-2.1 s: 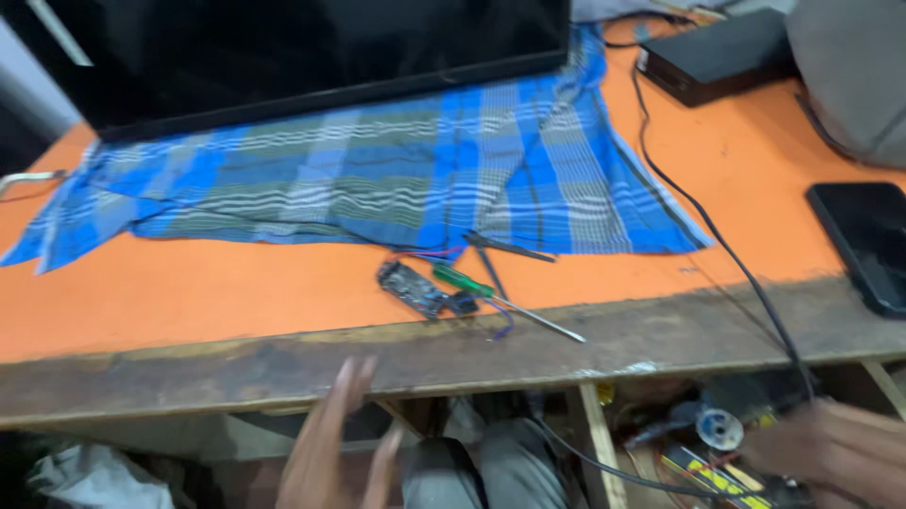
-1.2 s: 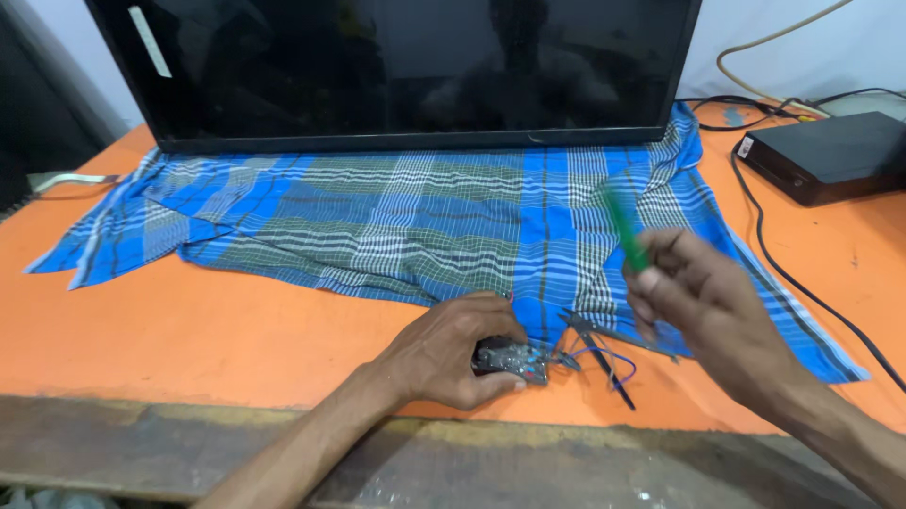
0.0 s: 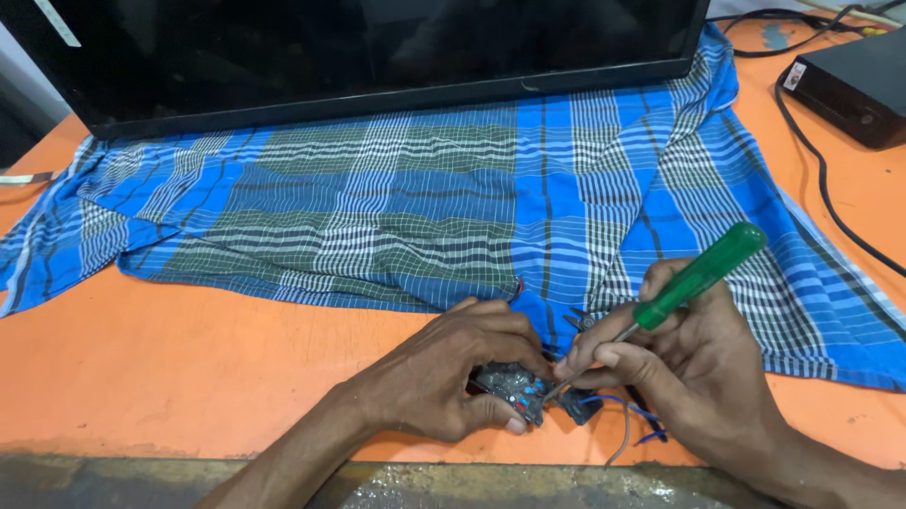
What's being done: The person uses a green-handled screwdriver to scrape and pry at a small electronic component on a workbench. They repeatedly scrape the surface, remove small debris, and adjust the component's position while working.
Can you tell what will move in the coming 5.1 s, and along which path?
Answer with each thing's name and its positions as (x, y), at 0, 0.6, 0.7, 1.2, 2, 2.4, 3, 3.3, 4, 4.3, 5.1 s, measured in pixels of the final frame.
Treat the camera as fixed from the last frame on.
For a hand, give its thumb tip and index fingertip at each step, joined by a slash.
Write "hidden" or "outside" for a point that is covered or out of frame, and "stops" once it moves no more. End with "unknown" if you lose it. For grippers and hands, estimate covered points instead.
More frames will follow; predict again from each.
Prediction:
green-handled screwdriver: (657, 310) (632, 289) (623, 285) (597, 284) (580, 299) (626, 306) (617, 308) (619, 315) (608, 318) (581, 314) (618, 311)
right hand: (615, 346)/(636, 295) (594, 325)/(601, 276) (588, 321)/(595, 267) (571, 322)/(571, 264) (559, 343)/(553, 283) (586, 342)/(598, 293) (577, 341)/(594, 292) (585, 351)/(597, 301) (574, 354)/(587, 305) (553, 359)/(556, 307) (583, 346)/(596, 301)

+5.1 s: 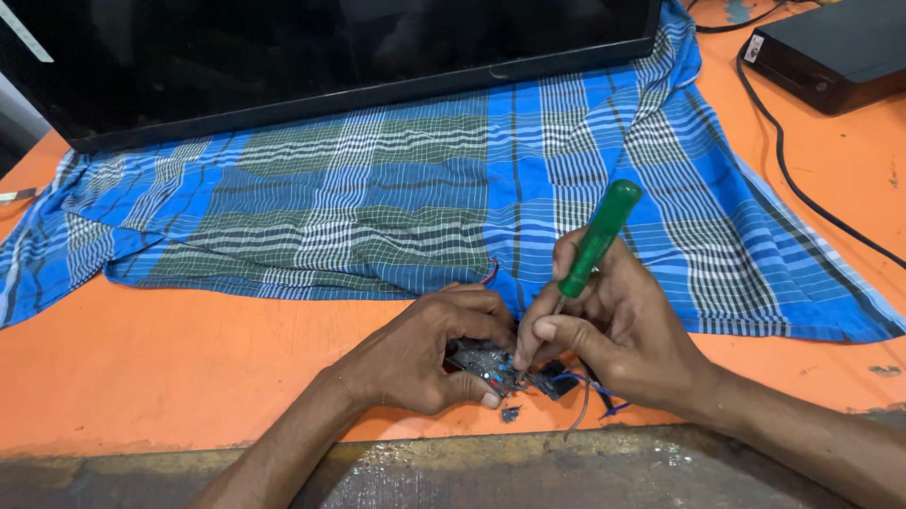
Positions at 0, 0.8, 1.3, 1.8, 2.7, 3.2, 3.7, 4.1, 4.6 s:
green-handled screwdriver: (575, 281) (590, 241) (606, 271) (554, 359) (573, 294) (651, 249) (652, 295) (633, 331) (650, 406)
small circuit board with wires: (486, 363) (501, 365) (503, 378) (490, 379) (501, 360) (509, 380) (498, 379) (503, 383) (506, 378)
left hand: (491, 416)/(510, 361) (519, 384)/(512, 360) (509, 411)/(513, 360) (506, 423)/(517, 379) (537, 356)/(513, 359) (538, 359)/(559, 341) (530, 356)/(541, 332) (530, 356)/(543, 341) (531, 355)/(544, 345)
right hand: (548, 318)/(558, 274) (563, 273)/(575, 223) (555, 311)/(564, 279) (549, 385)/(534, 364) (530, 314)/(536, 320) (591, 245)/(592, 300) (575, 347)/(575, 350) (568, 370)/(562, 375) (583, 390)/(568, 383)

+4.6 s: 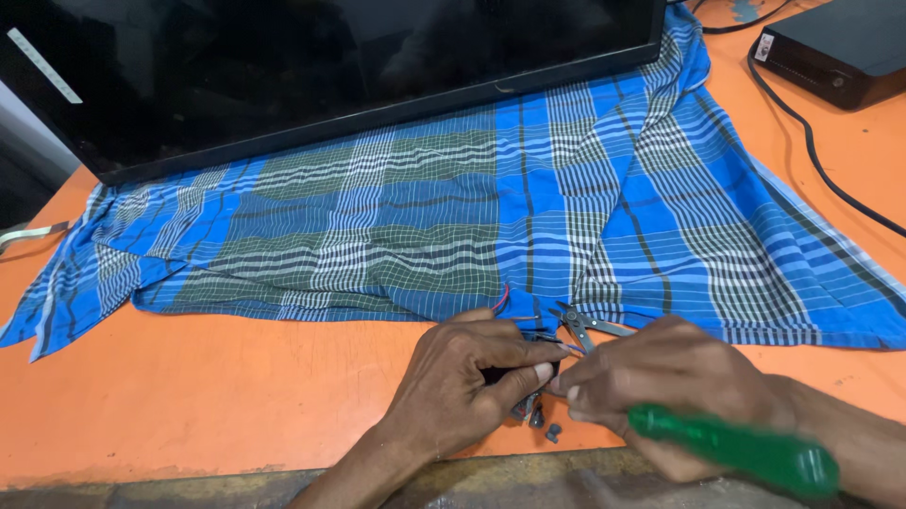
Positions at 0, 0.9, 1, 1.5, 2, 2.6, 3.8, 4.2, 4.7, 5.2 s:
green-handled screwdriver: (672, 427) (619, 307) (619, 305) (592, 274) (580, 270) (586, 284) (613, 306) (611, 301) (639, 349) (626, 290)
left hand: (547, 374)/(559, 363) (537, 379)/(541, 369) (536, 376)/(541, 369) (528, 373)/(535, 370) (527, 371)/(534, 372) (529, 373)/(534, 372) (538, 374)/(551, 356) (535, 376)/(556, 354) (534, 375)/(556, 344) (535, 449)/(550, 369)
right hand: (602, 410)/(585, 403) (566, 363)/(571, 364) (565, 359)/(570, 359) (550, 339)/(553, 343) (544, 340)/(549, 340) (546, 357)/(551, 358) (564, 365)/(564, 368) (565, 358)/(567, 362) (578, 385)/(576, 388) (572, 352)/(576, 348)

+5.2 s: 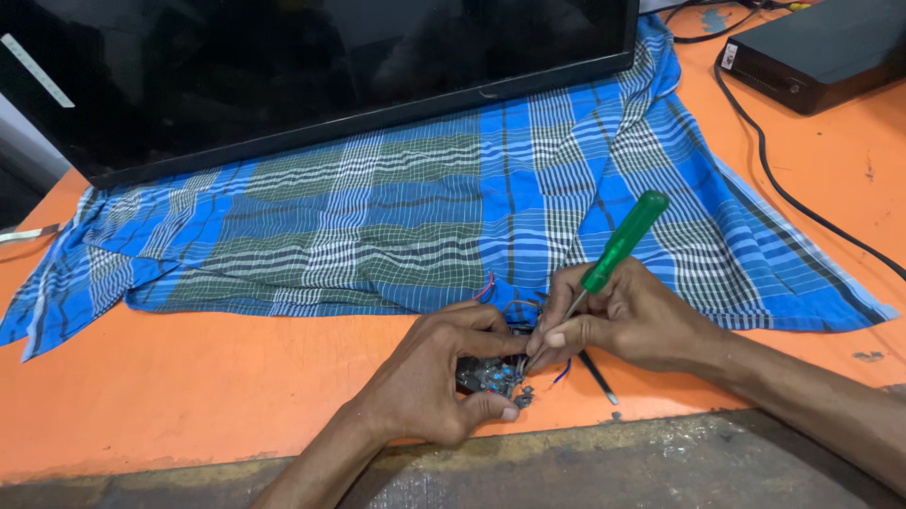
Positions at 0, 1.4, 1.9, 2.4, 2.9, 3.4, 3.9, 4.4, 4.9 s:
green-handled screwdriver: (597, 277) (644, 285) (623, 280) (610, 279) (598, 287) (594, 292) (598, 291) (597, 315) (608, 308)
small circuit board with wires: (490, 376) (477, 352) (502, 346) (490, 360) (491, 371) stops
left hand: (514, 425)/(529, 352) (489, 375)/(515, 316) (497, 342)/(521, 326) (499, 340)/(506, 339) (501, 352)/(503, 351) (494, 357)/(503, 355) (491, 355)/(501, 353) (491, 347)/(501, 346) (493, 348)/(501, 346)
right hand: (549, 336)/(553, 332) (563, 330)/(567, 330) (555, 324)/(553, 325) (546, 328)/(544, 329) (544, 342)/(542, 343) (544, 344)/(541, 345) (544, 343)/(544, 342) (539, 370)/(549, 374) (542, 351)/(545, 356)

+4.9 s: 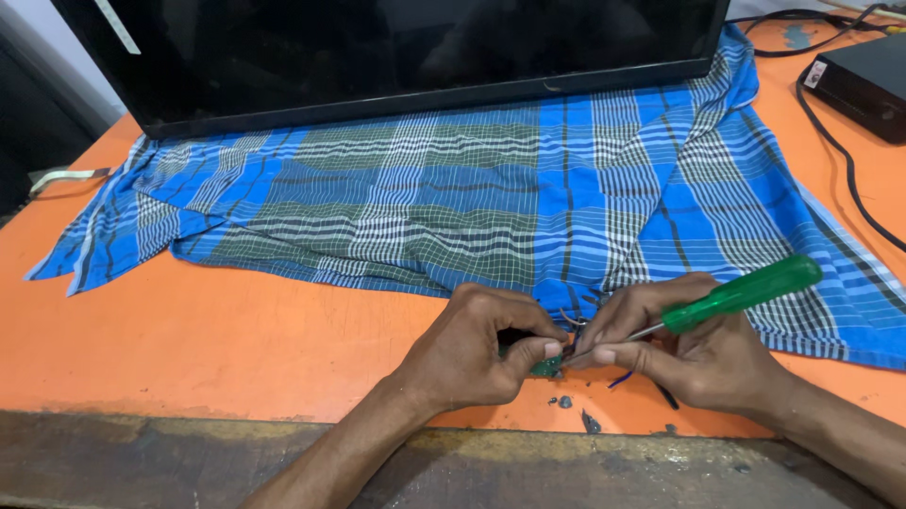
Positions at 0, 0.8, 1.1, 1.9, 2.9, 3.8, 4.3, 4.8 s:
green-handled screwdriver: (682, 318) (658, 297) (669, 294) (717, 326) (679, 415) (654, 427) (640, 466) (651, 471)
small circuit board with wires: (545, 365) (542, 347) (541, 344) (538, 342) (537, 344) (540, 344) (527, 341) (523, 339)
left hand: (552, 345)/(560, 344) (565, 381)/(576, 315) (556, 360)/(542, 334) (561, 378)/(556, 307) (565, 367)/(548, 318) (560, 363)/(544, 312) (558, 365)/(548, 320) (553, 370)/(551, 323)
right hand: (604, 355)/(607, 360) (597, 336)/(606, 340) (600, 328)/(608, 332) (619, 336)/(628, 335) (610, 364)/(614, 359) (607, 386)/(589, 353) (597, 395)/(615, 385) (596, 397)/(622, 396)

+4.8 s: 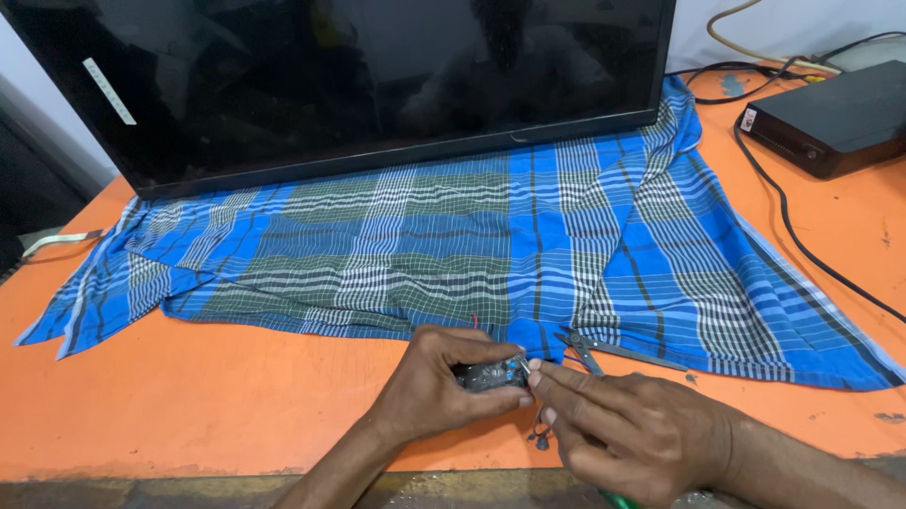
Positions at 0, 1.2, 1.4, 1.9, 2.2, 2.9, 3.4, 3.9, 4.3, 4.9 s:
green-handled screwdriver: (617, 499) (643, 343) (665, 308) (634, 281) (613, 280) (557, 281) (540, 269) (541, 264) (560, 246) (640, 258)
small circuit board with wires: (495, 375) (522, 392) (512, 373) (521, 382) (522, 384) (529, 387) stops
left hand: (524, 404)/(522, 358) (555, 431)/(549, 383) (542, 406)/(535, 366) (557, 411)/(538, 374) (558, 413)/(540, 382) (556, 410)/(546, 378) (558, 407)/(549, 381) (560, 414)/(554, 386) (565, 416)/(561, 357) (539, 412)/(527, 362)
right hand: (564, 429)/(588, 427) (578, 332)/(574, 339) (586, 327)/(593, 333) (574, 332)/(572, 328) (571, 326)/(562, 347) (533, 335)/(549, 355) (525, 324)/(545, 346) (532, 324)/(547, 344) (548, 301)/(561, 328) (576, 300)/(570, 302)

